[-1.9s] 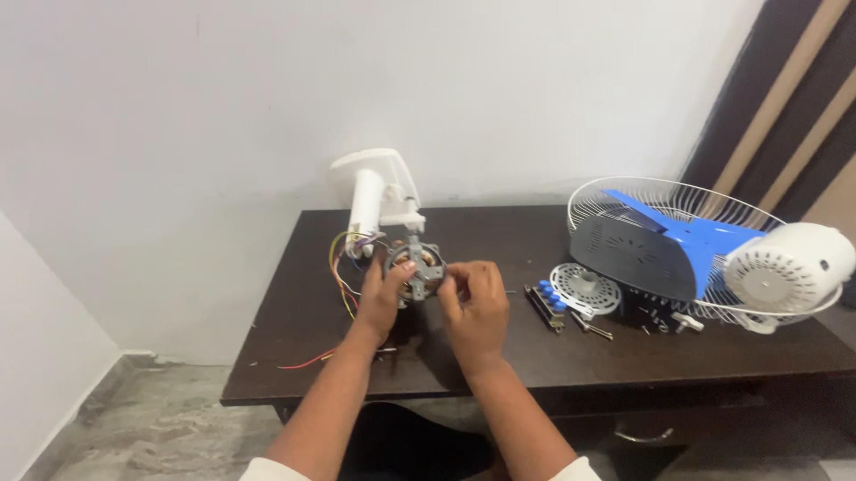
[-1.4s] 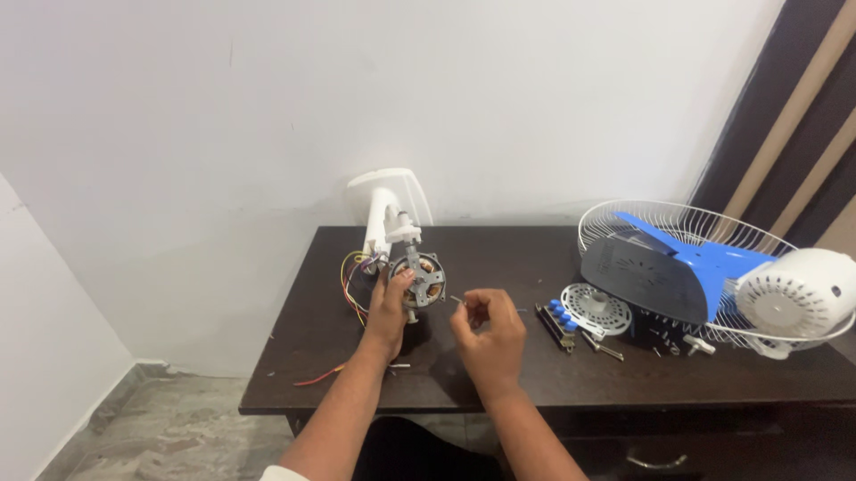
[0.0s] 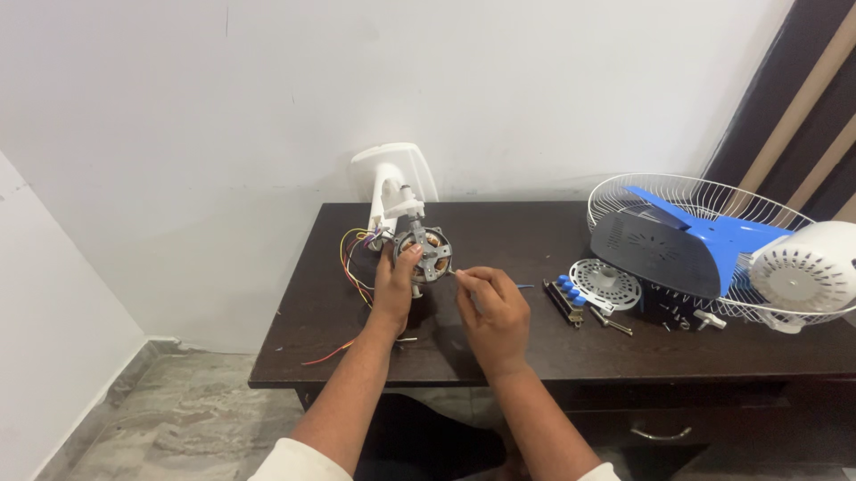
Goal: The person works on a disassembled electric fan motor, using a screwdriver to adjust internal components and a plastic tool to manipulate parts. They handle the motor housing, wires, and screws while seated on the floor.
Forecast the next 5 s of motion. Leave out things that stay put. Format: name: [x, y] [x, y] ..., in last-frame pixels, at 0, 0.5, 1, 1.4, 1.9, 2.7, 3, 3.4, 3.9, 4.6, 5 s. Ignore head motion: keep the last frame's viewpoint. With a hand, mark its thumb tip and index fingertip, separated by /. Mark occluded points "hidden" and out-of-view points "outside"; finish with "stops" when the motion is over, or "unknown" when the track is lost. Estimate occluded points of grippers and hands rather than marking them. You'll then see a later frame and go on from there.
left hand: [414, 249]/[418, 237] [422, 254]/[423, 244] [421, 255]/[425, 243] [418, 247]/[427, 240] [419, 247]/[426, 240] [377, 244]/[427, 245] [373, 238]/[442, 245] [383, 238]/[439, 247] [386, 243]/[442, 249] [384, 250]/[439, 258] [384, 249]/[442, 256]

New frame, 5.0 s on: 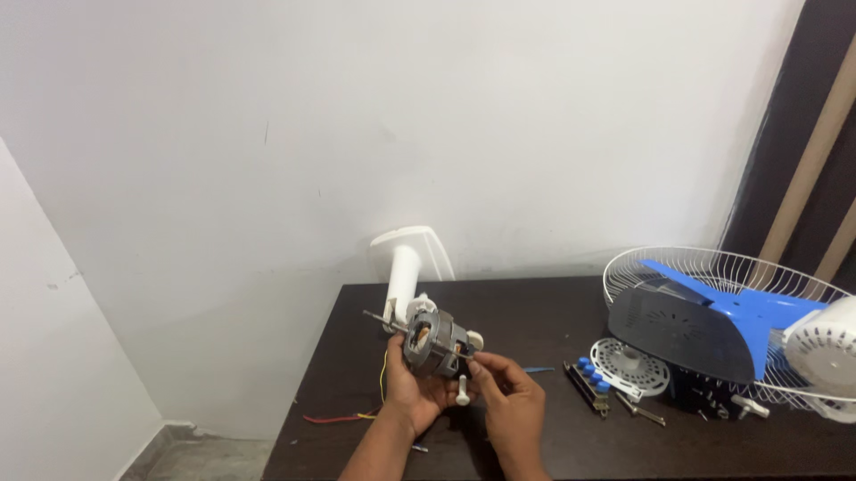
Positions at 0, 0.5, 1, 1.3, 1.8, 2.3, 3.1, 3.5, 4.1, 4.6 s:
grey fan motor with wires: [436, 345] [435, 340] [452, 345] [453, 343] [460, 345] [462, 346] [463, 349] [469, 352] stops
long metal screw: [464, 357] [470, 353] [481, 364] [487, 365] [485, 371] [487, 370] [488, 377] [490, 390] [495, 392] [499, 398]
left hand: [400, 329]/[458, 336] [399, 330]/[449, 332] [439, 332]/[448, 341] [442, 329]/[446, 339] [454, 333]/[451, 341] [457, 332]/[451, 347] [480, 344]/[442, 333] [484, 349]/[445, 335] [488, 353]/[450, 336] [490, 355]/[451, 335]
right hand: [475, 362]/[475, 353] [484, 356]/[487, 347] [491, 362]/[498, 355] [495, 369]/[497, 366] [490, 377]/[493, 368] [487, 379]/[489, 371] [491, 378]/[506, 397] [497, 396]/[501, 387] [501, 400]/[506, 393] [500, 398]/[507, 397]

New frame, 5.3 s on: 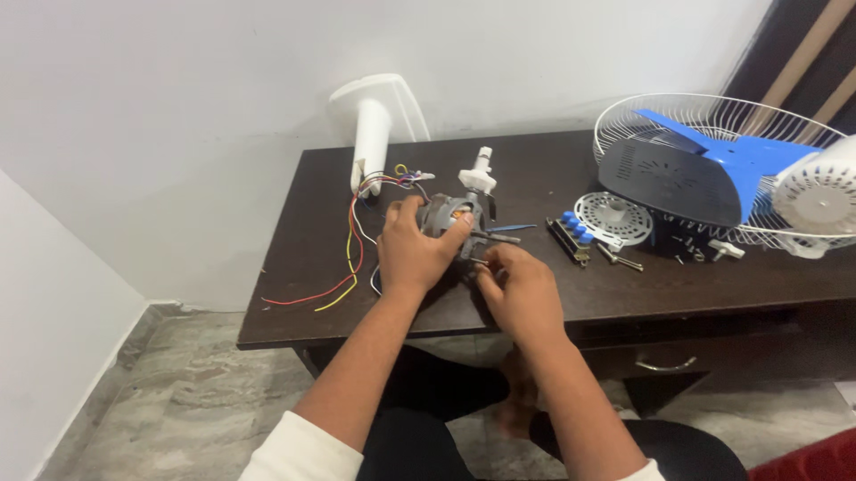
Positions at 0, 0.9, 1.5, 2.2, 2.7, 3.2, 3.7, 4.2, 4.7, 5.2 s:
grey fan motor with wires: [451, 223] [455, 225] [456, 226] [457, 226] [459, 229] [455, 228] [459, 230] [459, 231] [463, 234] [467, 237]
left hand: [469, 221]/[425, 207] [470, 222]/[429, 209] [470, 225]/[430, 207] [472, 226]/[429, 205] [473, 233]/[433, 211] [470, 224]/[432, 210] [474, 231]/[437, 212] [475, 229]/[435, 212] [476, 230]/[436, 209] [479, 239]/[436, 209]
right hand: [479, 271]/[487, 260] [477, 273]/[487, 266] [479, 277]/[486, 266] [478, 264]/[485, 264] [475, 267]/[482, 268] [476, 273]/[486, 271] [479, 269]/[485, 269] [478, 270]/[488, 273] [481, 275]/[488, 268] [479, 273]/[487, 278]

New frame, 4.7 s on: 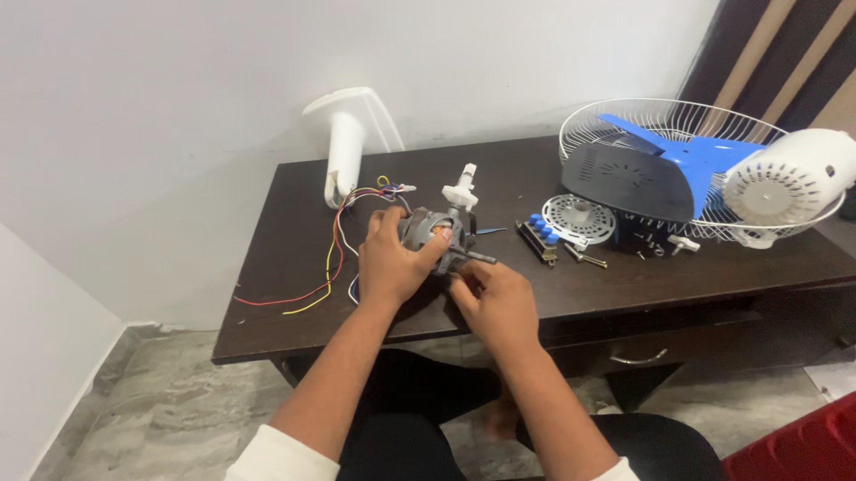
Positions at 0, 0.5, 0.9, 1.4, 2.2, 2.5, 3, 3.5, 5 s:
grey fan motor with wires: [435, 239] [439, 242] [425, 234] [422, 219] stops
long metal screw: [453, 274] [451, 270] [450, 268] [432, 227] hidden hidden hidden hidden hidden
left hand: [446, 235]/[408, 217] [450, 243]/[408, 217] [432, 224]/[399, 216] [397, 187]/[426, 231] [394, 187]/[417, 224] [395, 189]/[409, 234] [451, 224]/[436, 214] [436, 219]/[443, 187] [458, 232]/[442, 221]
right hand: [454, 278]/[460, 271] [452, 276]/[461, 281] [450, 279]/[458, 267] [432, 233]/[437, 229] [403, 268]/[439, 186] [400, 259]/[437, 185] [406, 258]/[426, 192] [404, 254]/[438, 183] [407, 259]/[417, 203]

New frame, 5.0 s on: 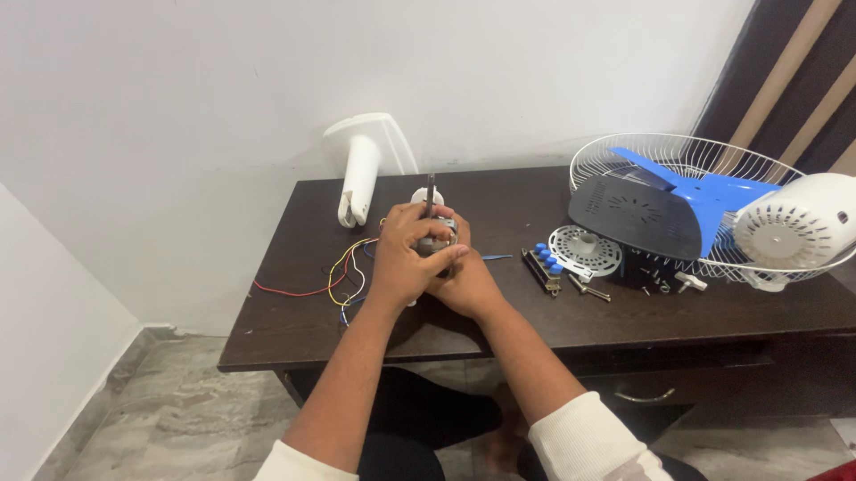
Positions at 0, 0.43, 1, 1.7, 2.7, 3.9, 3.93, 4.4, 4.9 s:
left hand: [462, 254]/[447, 242] [455, 250]/[456, 230] [450, 246]/[454, 228] [463, 255]/[455, 232] [450, 239]/[456, 228] [463, 246]/[451, 229] [462, 244]/[450, 231] [459, 245]/[455, 231] [457, 245]/[455, 226]
right hand: [411, 277]/[425, 223] [416, 273]/[444, 211] [413, 273]/[444, 208] [414, 275]/[420, 226] [417, 271]/[447, 213] [416, 266]/[427, 220] [416, 267]/[426, 222] [417, 271]/[439, 221] [418, 268]/[426, 235]

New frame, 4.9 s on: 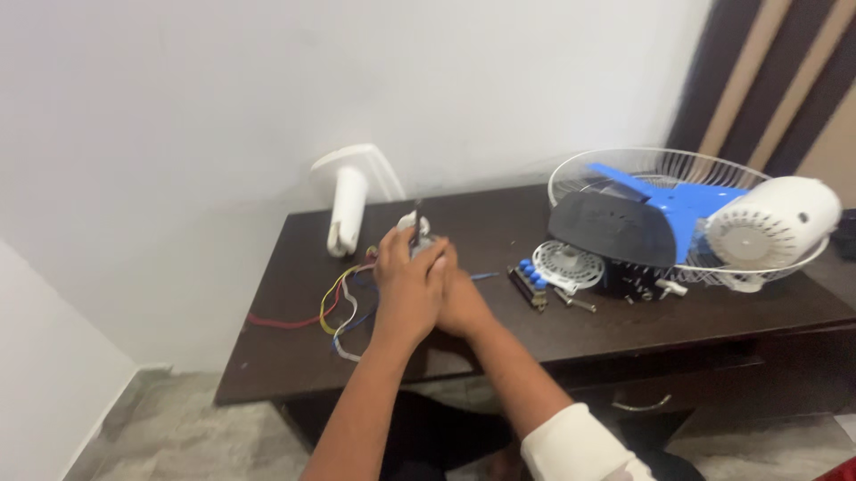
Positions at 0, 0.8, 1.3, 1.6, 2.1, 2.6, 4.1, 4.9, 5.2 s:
left hand: [445, 264]/[443, 246] [442, 266]/[433, 262] [438, 264]/[433, 257] [432, 266]/[440, 234] [445, 261]/[437, 257] [443, 264]/[431, 262] [444, 255]/[433, 251] [455, 256]/[436, 251] [451, 252]/[446, 249]
right hand: [410, 288]/[416, 256] [401, 300]/[429, 238] [401, 301]/[418, 238] [401, 297]/[430, 236] [407, 288]/[424, 239] [407, 285]/[427, 235] [413, 272]/[438, 228] [415, 274]/[425, 238] [421, 267]/[436, 231]

